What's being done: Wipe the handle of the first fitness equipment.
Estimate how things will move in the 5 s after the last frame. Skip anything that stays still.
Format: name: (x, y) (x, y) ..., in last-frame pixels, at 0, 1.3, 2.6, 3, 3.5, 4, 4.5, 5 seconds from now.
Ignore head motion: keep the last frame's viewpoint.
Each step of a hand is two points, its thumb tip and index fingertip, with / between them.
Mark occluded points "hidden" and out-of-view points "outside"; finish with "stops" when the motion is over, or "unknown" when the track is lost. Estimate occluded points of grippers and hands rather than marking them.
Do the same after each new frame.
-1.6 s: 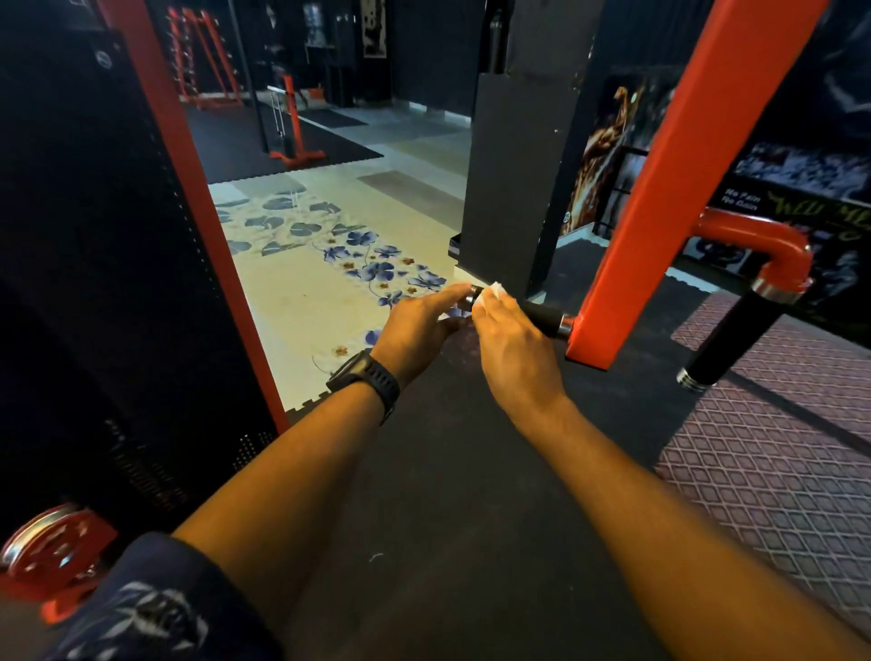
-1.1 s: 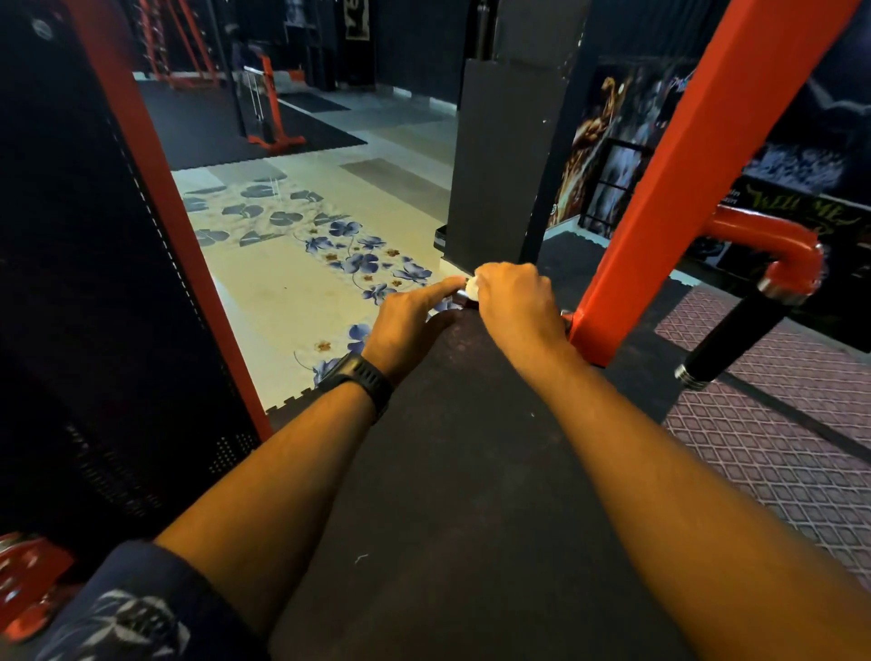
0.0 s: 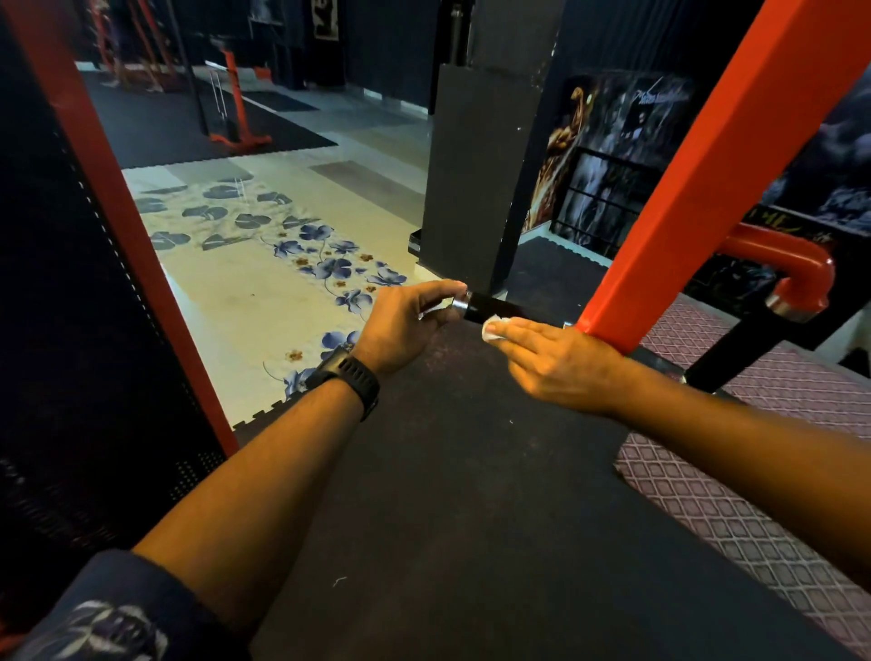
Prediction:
white wet wipe: (491, 328) (476, 297) (498, 289) (505, 297) (479, 318) (500, 314) (500, 303) (510, 295)
right hand: (522, 353)/(507, 337) (502, 309)/(485, 293) (515, 290)/(513, 302) (524, 331)/(507, 303) (512, 340)/(490, 318) (537, 335)/(511, 309) (512, 307)/(513, 301) (526, 312)/(523, 305)

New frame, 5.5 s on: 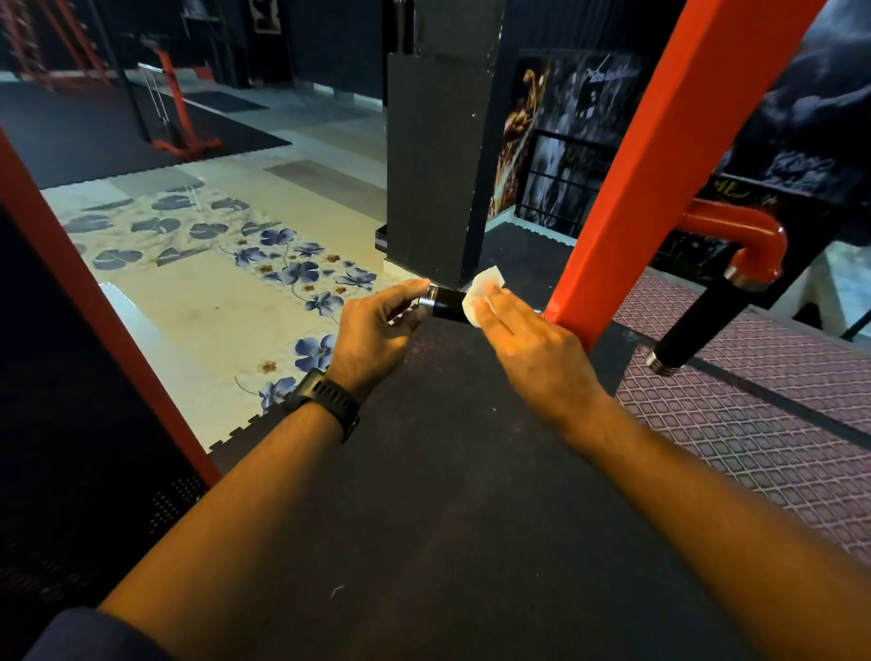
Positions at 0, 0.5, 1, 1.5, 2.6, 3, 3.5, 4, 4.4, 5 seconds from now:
white wet wipe: (482, 293) (478, 295) (447, 292) (473, 300) (475, 314) (481, 302) (488, 286) (445, 311) (442, 316) (467, 291)
right hand: (511, 330)/(491, 300) (492, 317)/(481, 302) (451, 298)/(445, 294) (484, 325)/(474, 308) (511, 339)/(484, 317) (515, 316)/(503, 288) (513, 301)/(500, 289) (481, 344)/(454, 327) (499, 346)/(475, 320) (477, 300)/(471, 286)

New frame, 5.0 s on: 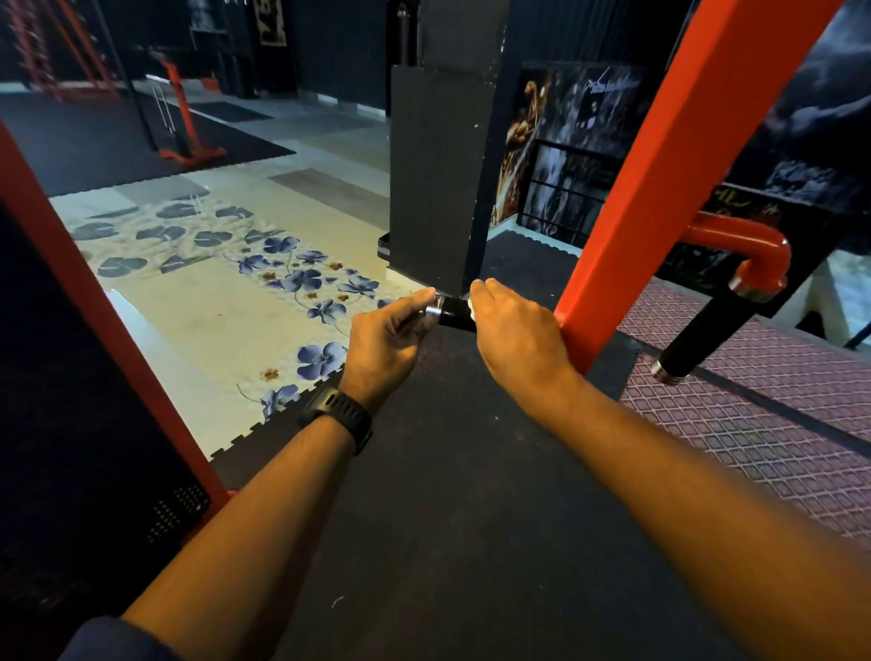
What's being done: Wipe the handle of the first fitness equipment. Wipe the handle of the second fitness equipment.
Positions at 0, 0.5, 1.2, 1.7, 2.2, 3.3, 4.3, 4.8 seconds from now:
white wet wipe: (471, 301) (452, 292) (509, 301) (504, 304) (491, 290) (432, 397) hidden hidden
left hand: (430, 322)/(429, 287) (426, 321)/(427, 283) (428, 323)/(432, 289) (428, 319)/(437, 292) (423, 333)/(428, 294) (398, 367)/(405, 366) unknown
right hand: (481, 310)/(475, 296) (473, 299)/(456, 299) (524, 332)/(515, 295) (524, 350)/(498, 312) (498, 347)/(475, 307) (458, 400)/(447, 383) unknown

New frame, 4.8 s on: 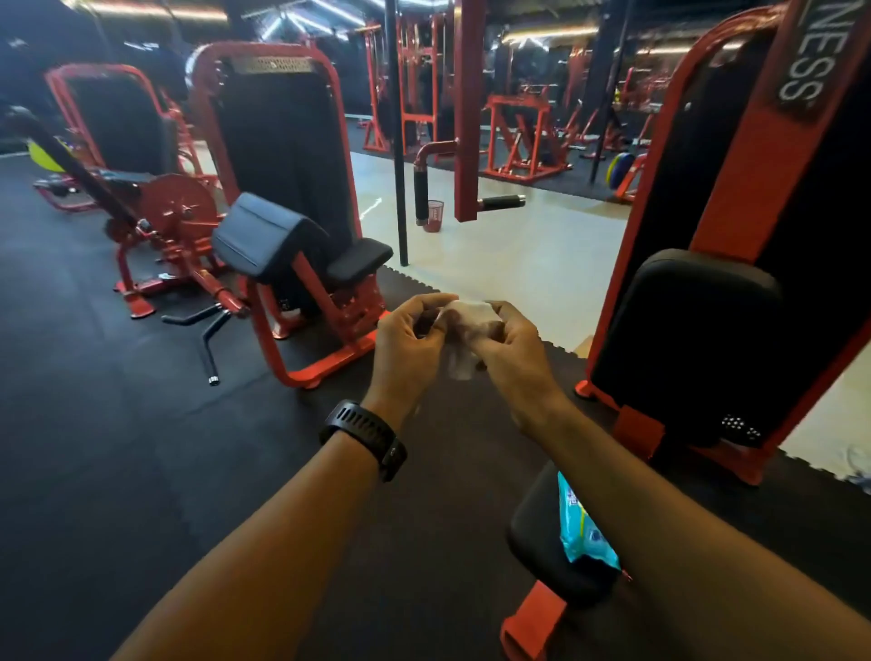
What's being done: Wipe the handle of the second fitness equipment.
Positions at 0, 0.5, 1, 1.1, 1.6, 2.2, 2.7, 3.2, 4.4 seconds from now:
white wet wipe: (467, 331) (405, 248) (399, 202) (399, 196) (422, 183) (425, 178) (418, 173) (426, 182) (427, 175)
left hand: (445, 315)/(450, 299) (394, 235)/(397, 227) (381, 186)/(384, 180) (381, 181)/(384, 175) (410, 178)/(424, 154) (424, 167)/(438, 153) (430, 156)/(432, 146) (429, 159)/(435, 149) (426, 164)/(443, 144)
right hand: (457, 321)/(465, 308) (402, 237)/(412, 233) (401, 194)/(409, 196) (401, 191)/(411, 189) (419, 181)/(428, 175) (417, 182)/(424, 183) (412, 177)/(420, 174) (420, 200)/(422, 183) (421, 188)/(425, 176)

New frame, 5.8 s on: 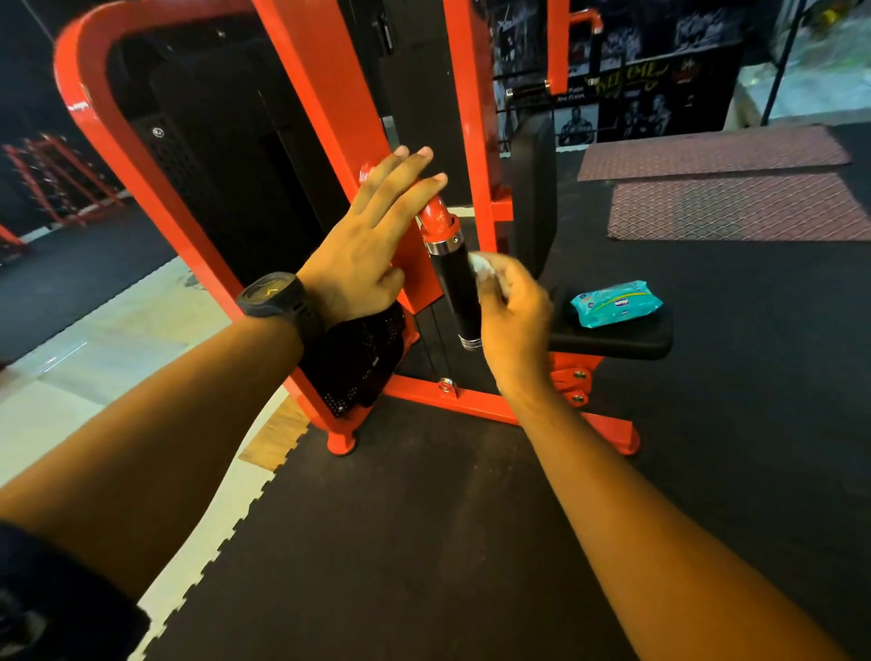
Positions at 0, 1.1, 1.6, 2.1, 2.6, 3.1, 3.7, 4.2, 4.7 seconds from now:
white wet wipe: (480, 264) (480, 316) (495, 309) (498, 280) (496, 278) (481, 272) (476, 285) (486, 278) (464, 289)
left hand: (383, 261)/(431, 170) (394, 259)/(444, 169) (393, 260)/(443, 171) (400, 258)/(444, 170) (397, 262)/(443, 174) (394, 260)/(437, 172) (396, 255)/(435, 169) (405, 252)/(448, 166) (402, 257)/(448, 166)
right hand: (481, 275)/(475, 257) (495, 335)/(467, 319) (489, 322)/(499, 297) (496, 289)/(501, 267) (496, 274)/(490, 264) (477, 288)/(489, 254) (485, 319)/(451, 301) (489, 303)/(459, 291) (479, 316)/(453, 307)

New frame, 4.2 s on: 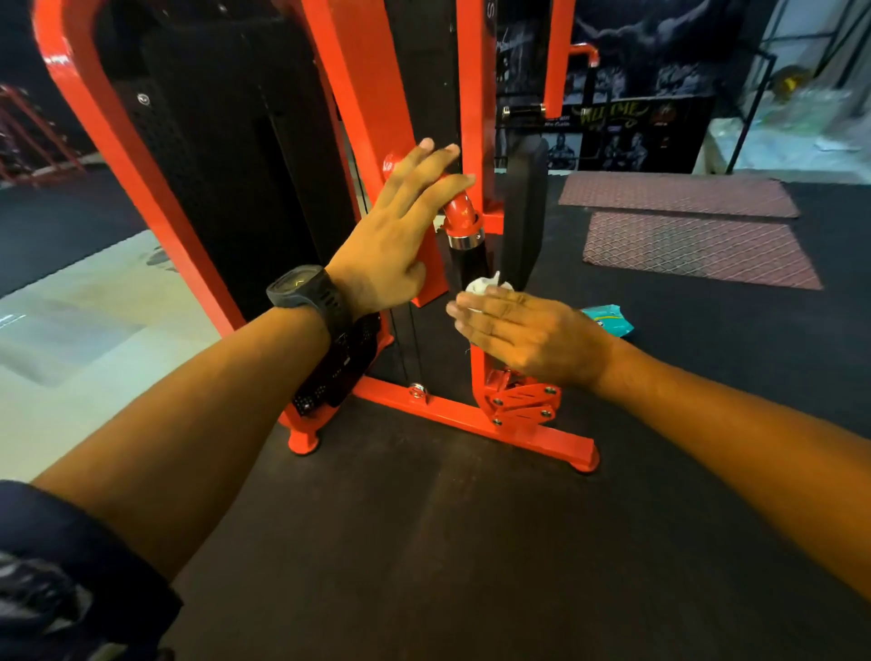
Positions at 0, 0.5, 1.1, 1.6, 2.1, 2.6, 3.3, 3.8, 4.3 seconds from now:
white wet wipe: (485, 286) (462, 295) (448, 277) (482, 305) (487, 328) (488, 274) (481, 300) (474, 322) (451, 281)
right hand: (485, 311)/(457, 297) (474, 323)/(449, 312) (481, 304)/(455, 291) (481, 318)/(499, 284) (490, 322)/(488, 292) (491, 275)/(487, 255) (483, 323)/(490, 298) (471, 327)/(476, 295) (463, 313)/(443, 297)

